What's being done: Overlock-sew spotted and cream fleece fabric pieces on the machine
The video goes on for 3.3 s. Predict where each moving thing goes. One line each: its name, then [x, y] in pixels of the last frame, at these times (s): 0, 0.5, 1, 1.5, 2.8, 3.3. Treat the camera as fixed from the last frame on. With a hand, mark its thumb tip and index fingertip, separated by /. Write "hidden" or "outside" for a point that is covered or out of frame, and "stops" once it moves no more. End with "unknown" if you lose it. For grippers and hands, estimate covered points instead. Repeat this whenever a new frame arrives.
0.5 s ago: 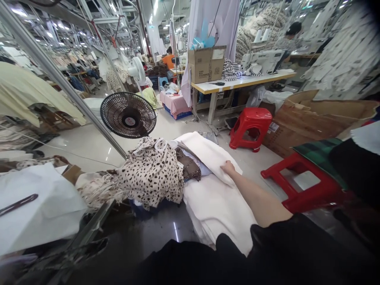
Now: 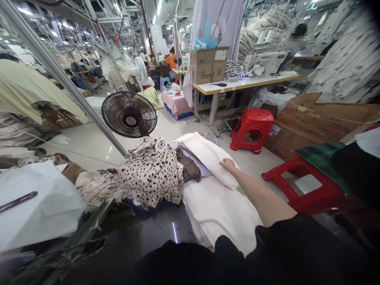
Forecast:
cream fleece fabric piece: [208, 157] [180, 186] [160, 260] outside hidden hidden
right hand: [218, 160]/[218, 161] [185, 203]/[178, 199] [174, 210]/[166, 222] unknown

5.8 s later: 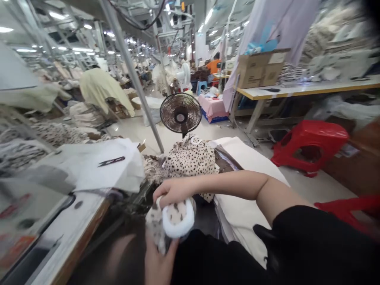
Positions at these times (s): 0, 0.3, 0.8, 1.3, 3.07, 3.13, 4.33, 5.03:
cream fleece fabric piece: [27, 249] [27, 249] [27, 249] [27, 249] [27, 249] [27, 249] outside outside
spotted fleece piece with white ears: [169, 220] [171, 236] [172, 257] [162, 265] hidden hidden hidden hidden
left hand: [170, 234]/[163, 221] [142, 253]/[145, 249] [136, 266]/[140, 252] [128, 281]/[128, 268] unknown
right hand: [162, 208]/[161, 210] [169, 204]/[172, 205] [172, 230]/[177, 230] [180, 242]/[169, 235] unknown

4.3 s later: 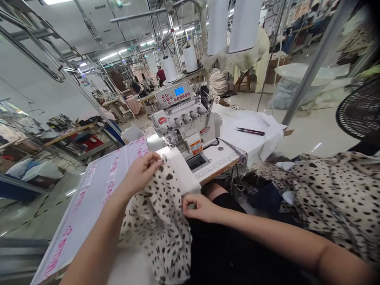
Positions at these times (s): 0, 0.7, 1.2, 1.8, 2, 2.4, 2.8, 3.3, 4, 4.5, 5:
cream fleece fabric piece: [183, 176] [185, 172] [192, 179] hidden hidden hidden [155, 161] [154, 157] hidden hidden hidden
spotted fleece piece with white ears: [157, 218] [167, 200] [171, 196] [169, 191] [168, 192] [170, 190] [174, 193] [172, 191] [176, 185] [171, 178] [163, 175]
left hand: [161, 162]/[159, 163] [165, 145]/[162, 146] [168, 150]/[167, 151] [170, 155]/[169, 156] [171, 155]/[168, 156] [168, 151]/[171, 151] [176, 162]/[176, 152] [177, 158]/[175, 147] [166, 152]/[166, 154] [160, 140]/[162, 139] [148, 130]/[144, 126]
right hand: [183, 215]/[187, 212] [188, 198]/[189, 193] [191, 189]/[194, 192] [187, 209]/[189, 210] [187, 211]/[189, 211] [187, 204]/[188, 204] [189, 207]/[189, 206] [189, 193]/[192, 194] [198, 204]/[209, 204] [191, 175]/[202, 185] [179, 161]/[184, 168]

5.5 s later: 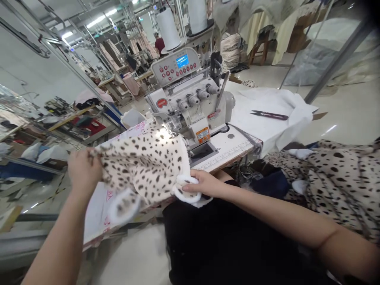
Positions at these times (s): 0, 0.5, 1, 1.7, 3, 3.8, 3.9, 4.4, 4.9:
cream fleece fabric piece: [183, 158] [186, 160] [183, 165] [183, 168] [194, 193] [196, 198] [199, 190] [201, 185] [199, 184]
spotted fleece piece with white ears: [145, 166] [161, 160] [154, 158] [156, 162] [155, 164] [166, 193] [172, 193] [176, 189] [170, 189]
left hand: [100, 155]/[100, 152] [172, 194]/[169, 184] [157, 200]/[161, 193] [149, 220]/[147, 213] [160, 200]/[162, 194] [192, 248]/[196, 240] [194, 249]/[202, 243] [200, 247]/[211, 242] [207, 245]/[212, 244]
right hand: [183, 190]/[181, 182] [195, 184]/[190, 170] [182, 195]/[179, 183] [187, 190]/[184, 179] [211, 240]/[208, 234] [208, 255]/[214, 259] [211, 253]/[210, 254] [214, 245]/[225, 255] [223, 251]/[222, 260]

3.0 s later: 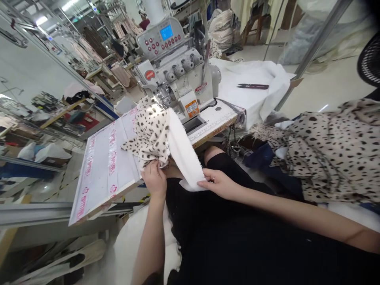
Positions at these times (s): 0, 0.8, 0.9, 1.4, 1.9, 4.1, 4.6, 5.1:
cream fleece fabric piece: [184, 152] [183, 149] [185, 143] [187, 140] [186, 140] hidden [190, 150] [191, 145]
spotted fleece piece with white ears: [150, 136] [157, 145] [162, 145] [166, 142] [161, 144] hidden [149, 126] [156, 122]
left hand: [157, 166]/[158, 162] [181, 186]/[183, 176] [183, 186]/[188, 177] [188, 185]/[195, 176] [194, 183]/[197, 181] unknown
right hand: [198, 183]/[196, 182] [193, 185]/[198, 190] [195, 183]/[195, 187] [199, 180]/[207, 185] [204, 179]/[204, 188] unknown

